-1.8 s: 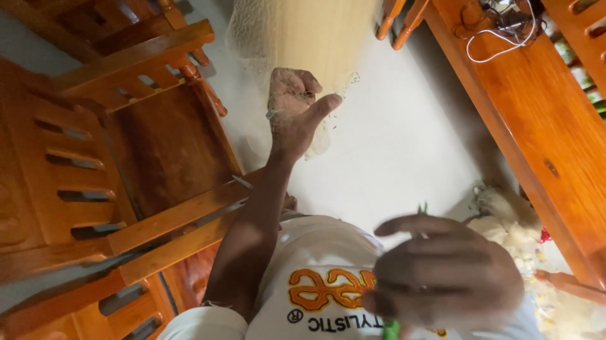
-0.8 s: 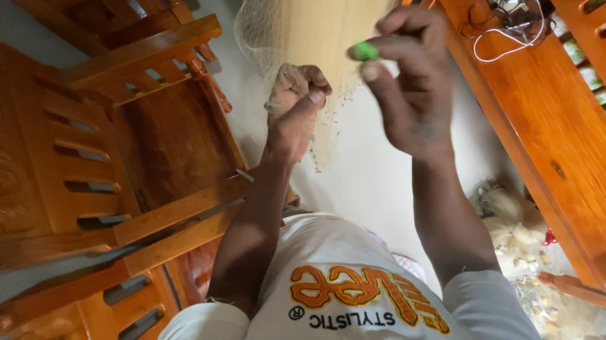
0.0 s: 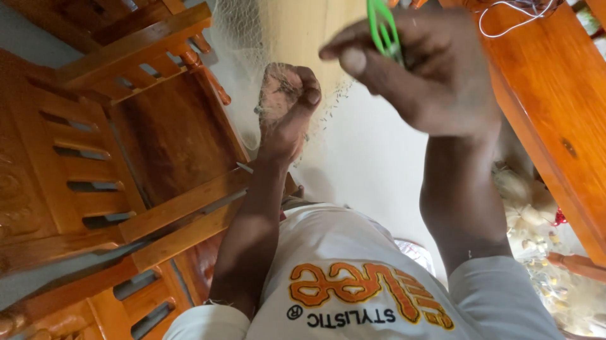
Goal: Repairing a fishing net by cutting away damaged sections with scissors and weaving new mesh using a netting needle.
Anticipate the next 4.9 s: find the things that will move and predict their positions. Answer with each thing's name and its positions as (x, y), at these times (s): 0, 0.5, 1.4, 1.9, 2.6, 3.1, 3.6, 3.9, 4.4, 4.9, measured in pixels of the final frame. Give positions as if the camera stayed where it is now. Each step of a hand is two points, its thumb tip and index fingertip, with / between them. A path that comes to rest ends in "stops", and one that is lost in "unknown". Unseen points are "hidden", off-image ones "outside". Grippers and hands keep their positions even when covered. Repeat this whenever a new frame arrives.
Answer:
green plastic netting needle: (390, 45) (379, 44) (346, 159) (382, 93) (380, 90) (325, 113) (361, 113) (386, 166) (425, 113) (425, 25)
left hand: (315, 95)/(299, 85) (311, 104)/(304, 95) (318, 101)/(304, 86) (288, 97)/(294, 96) (284, 89)/(301, 92) (299, 90)/(322, 90) (320, 90)/(308, 77) (328, 93)/(315, 75) (322, 82)/(311, 74) (313, 95)/(307, 80)
right hand: (344, 57)/(330, 54) outside/(367, 47) (312, 168)/(300, 124) (347, 85)/(349, 74) (342, 87)/(347, 75) (317, 132)/(348, 114) (344, 119)/(347, 110) (357, 174)/(345, 165) (385, 107)/(384, 95) (335, 39)/(349, 38)

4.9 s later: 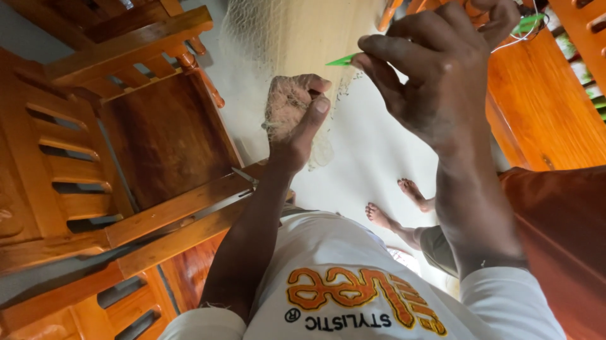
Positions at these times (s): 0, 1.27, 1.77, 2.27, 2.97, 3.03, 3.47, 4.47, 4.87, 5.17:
green plastic netting needle: (436, 42) hidden (381, 88) (307, 199) (293, 222) (292, 220) (295, 209) (393, 70) (393, 65) (352, 74)
cream-colored fishing net: (297, 60) (301, 50) (299, 51) (307, 52) (307, 57) (307, 57) (307, 56) (296, 37) (295, 35) (305, 29)
left hand: (322, 102)/(315, 88) (287, 92)/(307, 77) (308, 82)/(316, 92) (323, 100)/(316, 88) (315, 105)/(318, 90) (313, 104)/(318, 89) (320, 109)/(315, 96) (289, 72)/(289, 83) (296, 73)/(303, 79) (300, 68)/(305, 75)
right hand: (348, 50)/(360, 49) (343, 174)/(308, 204) (347, 79)/(345, 69) (275, 216)/(280, 219) (281, 232)/(273, 225) (284, 227)/(276, 221) (291, 212)/(274, 206) (354, 71)/(347, 67) (352, 67)/(349, 59) (339, 80)/(350, 37)

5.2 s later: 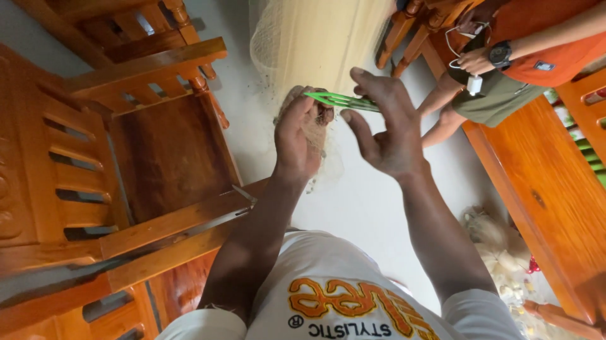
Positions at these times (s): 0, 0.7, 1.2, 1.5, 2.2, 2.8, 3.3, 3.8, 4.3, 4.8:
green plastic netting needle: (355, 103) (529, 78) (360, 245) (322, 193) (319, 210) (307, 245) (308, 250) (382, 111) (388, 62) (336, 94)
cream-colored fishing net: (316, 64) (319, 74) (322, 78) (320, 76) (307, 69) (303, 70) (305, 71) (311, 71) (298, 70) (306, 57)
left hand: (310, 96)/(313, 102) (317, 102)/(322, 103) (313, 106)/(325, 109) (292, 102)/(318, 105) (263, 104)/(285, 107) (301, 123)/(275, 113) (312, 126)/(304, 129) (290, 111)/(269, 108) (305, 119)/(291, 116) (316, 130)/(310, 112)
right hand: (344, 108)/(355, 73) (503, 116)/(529, 85) (354, 241)/(344, 253) (326, 199)/(318, 192) (322, 212)/(310, 206) (308, 248)/(299, 240) (310, 253)/(300, 245) (347, 124)/(338, 120) (327, 77)/(323, 82) (308, 131)/(300, 114)

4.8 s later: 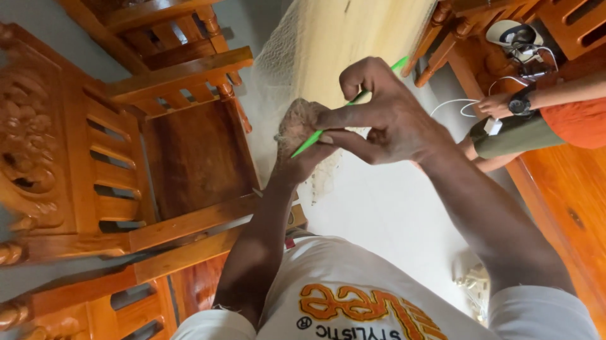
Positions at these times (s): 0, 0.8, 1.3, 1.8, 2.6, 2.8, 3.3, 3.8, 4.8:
green plastic netting needle: (352, 105) (427, 190) (408, 105) (357, 151) (354, 175) (343, 177) (346, 190) (348, 204) (361, 213)
cream-colored fishing net: (326, 68) (329, 71) (332, 76) (342, 74) (345, 79) (338, 81) (329, 86) (320, 91) (322, 94)
left hand: (333, 139)/(327, 121) (313, 103)/(312, 101) (315, 127)/(310, 119) (336, 112)/(339, 96) (335, 115)/(327, 106) (333, 118)/(311, 115) (333, 118)/(309, 116) (338, 128)/(328, 125) (335, 134)/(331, 133)
right hand: (324, 141)/(317, 124) (416, 172)/(416, 177) (361, 106)/(361, 99) (337, 163)/(343, 167) (330, 165)/(325, 156) (322, 167)/(314, 155) (323, 180)/(314, 170) (314, 202)/(306, 195) (330, 215)/(322, 210)

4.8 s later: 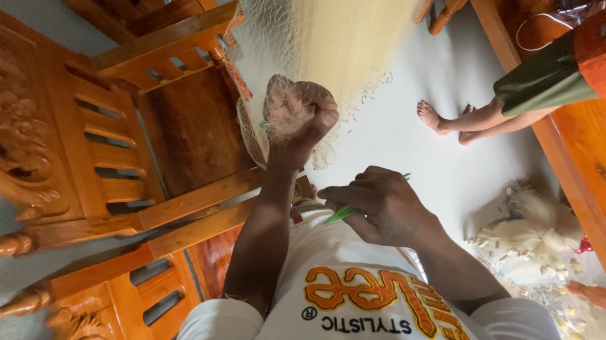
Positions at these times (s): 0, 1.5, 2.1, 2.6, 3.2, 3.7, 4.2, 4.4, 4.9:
green plastic netting needle: (365, 200) (368, 202) (439, 71) (391, 78) (398, 51) (480, 86) (559, 120) (590, 133) (373, 172)
cream-colored fishing net: (316, 60) (329, 40) (329, 35) (340, 30) (338, 43) (327, 54) (321, 64) (315, 63) (330, 55)
left hand: (334, 109)/(330, 107) (356, 100)/(339, 86) (315, 78)/(332, 90) (323, 71)/(348, 71) (355, 88)/(357, 86) (350, 84)/(340, 85) (343, 88)/(348, 109) (344, 88)/(344, 111) (365, 100)/(344, 104)
right hand: (330, 204)/(322, 198) (345, 241)/(333, 184) (383, 69)/(380, 61) (380, 71)/(380, 57) (382, 72)/(389, 42) unknown

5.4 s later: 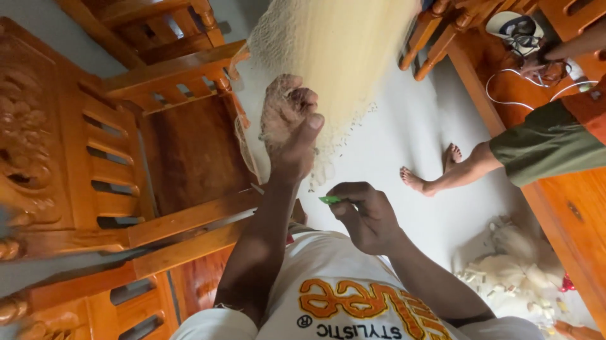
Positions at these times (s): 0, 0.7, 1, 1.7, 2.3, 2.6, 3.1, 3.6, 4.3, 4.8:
green plastic netting needle: (341, 200) (400, 137) (384, 130) (320, 230) (439, 116) (431, 71) (369, 165) (349, 254) (469, 266) (448, 255)
cream-colored fishing net: (322, 66) (339, 73) (341, 73) (350, 69) (332, 72) (328, 72) (332, 74) (333, 78) (330, 81) (329, 80)
left hand: (321, 116)/(297, 80) (318, 121)/(331, 115) (320, 123)/(336, 113) (339, 128)/(345, 133) (342, 128)/(329, 106) (341, 126)/(334, 109) (330, 132)/(320, 122) (330, 139)/(317, 126) (324, 135)/(304, 129) (330, 135)/(309, 131)
right hand: (338, 202)/(327, 192) (380, 136)/(377, 125) (374, 131)/(370, 122) (316, 237)/(310, 229) (399, 121)/(382, 126) (413, 88)/(370, 99) (355, 177)/(349, 174) (341, 282)/(340, 284) (466, 283)/(480, 269) (434, 250)/(427, 256)

